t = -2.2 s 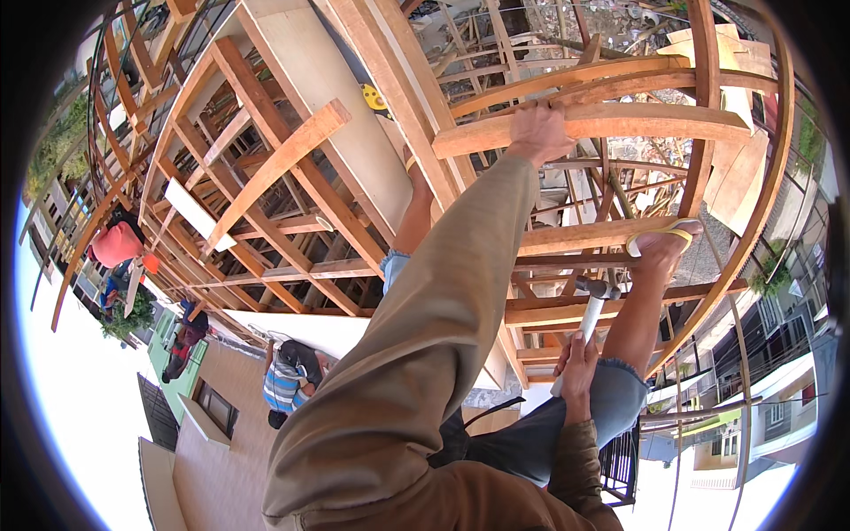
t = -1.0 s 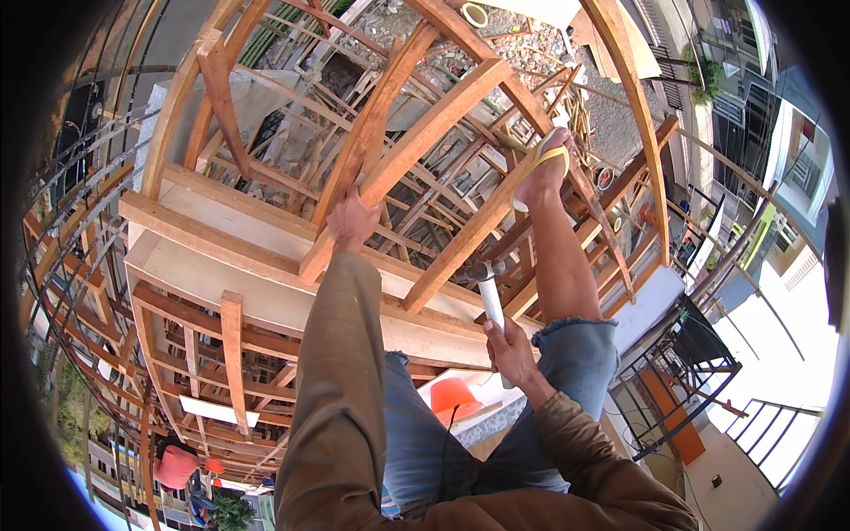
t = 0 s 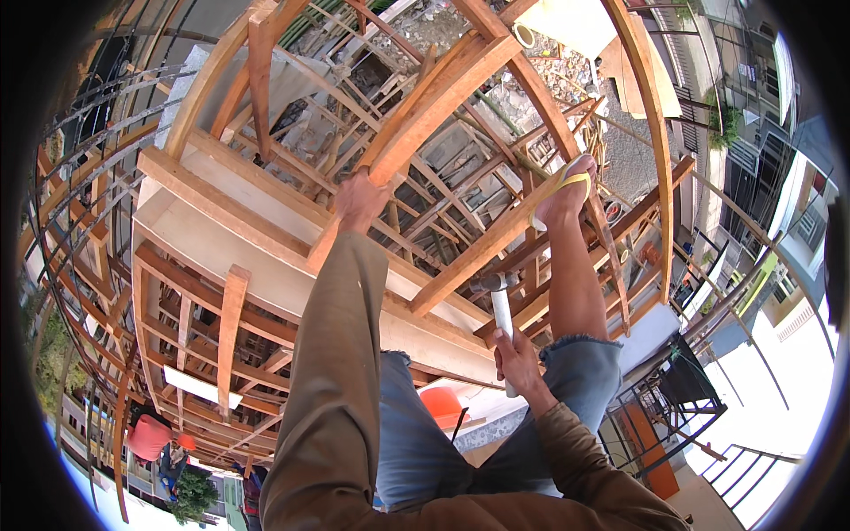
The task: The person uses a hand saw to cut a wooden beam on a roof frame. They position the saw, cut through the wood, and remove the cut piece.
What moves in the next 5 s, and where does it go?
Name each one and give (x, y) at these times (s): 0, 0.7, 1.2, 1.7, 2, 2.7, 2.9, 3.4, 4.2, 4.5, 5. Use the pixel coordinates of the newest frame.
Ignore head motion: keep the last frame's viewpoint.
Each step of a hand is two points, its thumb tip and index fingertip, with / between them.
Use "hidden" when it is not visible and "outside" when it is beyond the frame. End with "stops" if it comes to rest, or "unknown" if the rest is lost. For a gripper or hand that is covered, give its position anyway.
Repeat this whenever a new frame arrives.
short wooden beam: (406, 141) (404, 148) (402, 151) (404, 145) (405, 148) (401, 149) (361, 128) (277, 336) (312, 318) stops
hammer with white handle: (503, 319) (506, 316) (510, 318) (504, 319) (506, 319) (508, 314) (511, 311) (458, 298) (222, 197) (238, 198) (215, 205)
left hand: (388, 182)/(369, 174) (396, 178)/(375, 170) (401, 179)/(378, 172) (395, 182)/(374, 173) (395, 183)/(373, 174) (397, 183)/(375, 168) (368, 192)/(348, 180) (272, 326)/(280, 307) (306, 308)/(322, 290) (311, 310)/(324, 292) (314, 311)/(324, 297)
right hand: (497, 329)/(497, 344) (507, 326)/(506, 341) (510, 325)/(510, 340) (502, 326)/(504, 343) (502, 325)/(504, 342) (512, 322)/(512, 337) (516, 317)/(516, 331) (466, 300)/(477, 311) (232, 209)/(222, 194) (253, 209)/(246, 198) (301, 237)/(297, 230)

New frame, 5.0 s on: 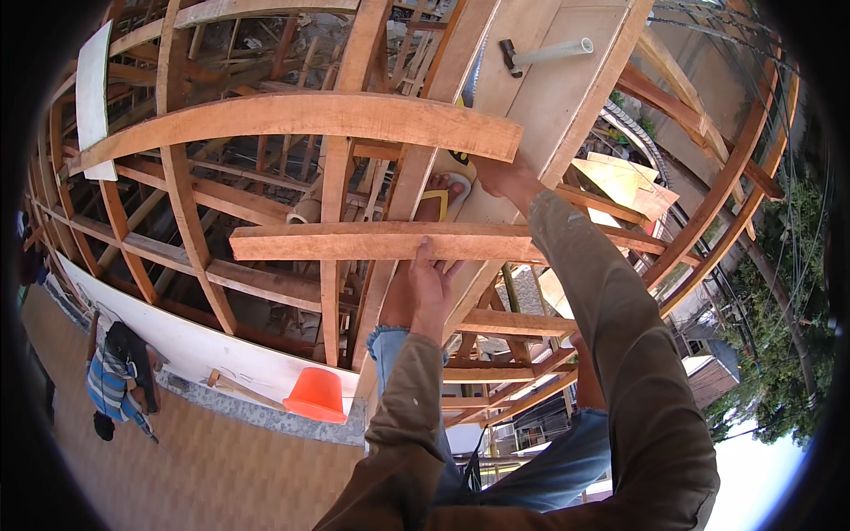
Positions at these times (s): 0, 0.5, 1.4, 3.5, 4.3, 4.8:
short wooden beam: (394, 242) (373, 233) (405, 236) (456, 193) (457, 195) (464, 197)
hand saw with yellow and black handle: (467, 98) (446, 198) (587, 264) (640, 301) (631, 304) (637, 294)
left hand: (422, 239)/(432, 233) (438, 233)/(438, 229) (447, 260)/(454, 206) (570, 204)/(563, 190) (559, 207)/(544, 198) (556, 205)/(543, 196)
right hand: (486, 168)/(478, 152) (464, 164)/(456, 151) (568, 349)/(589, 316) (592, 341)/(591, 333) (578, 344)/(582, 336) (582, 334)/(581, 334)

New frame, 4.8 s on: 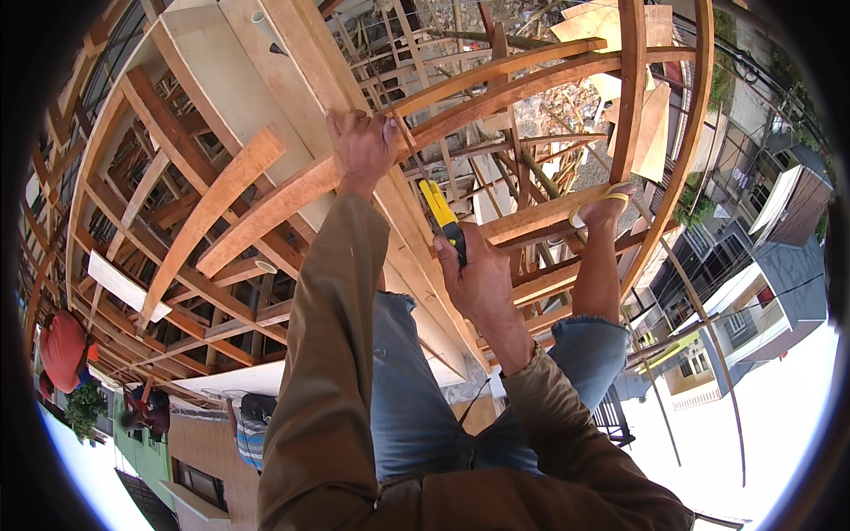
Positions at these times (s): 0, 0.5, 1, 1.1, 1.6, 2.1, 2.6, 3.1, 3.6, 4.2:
short wooden beam: (299, 189) (299, 188) (298, 192) (300, 189) (292, 195) (286, 195) (288, 193) (283, 200) (283, 201) (286, 195)
hand saw with yellow and black handle: (421, 170) (415, 152) (428, 181) (414, 151) (407, 162) (404, 159) (404, 161) (427, 216) (424, 218) (402, 153)
left hand: (390, 121)/(383, 121) (392, 122)/(385, 120) (391, 122)/(384, 122) (390, 121)/(384, 121) (366, 130)/(351, 127) (360, 139)/(337, 156) stops
right hand: (438, 238)/(458, 234) (439, 224)/(458, 220) (440, 237)/(460, 230) (434, 223)/(453, 217) (420, 224)/(438, 218) (416, 221)/(433, 210) (421, 234)/(438, 225) (437, 270)/(454, 264) (425, 273)/(444, 265) (427, 222)/(442, 216)

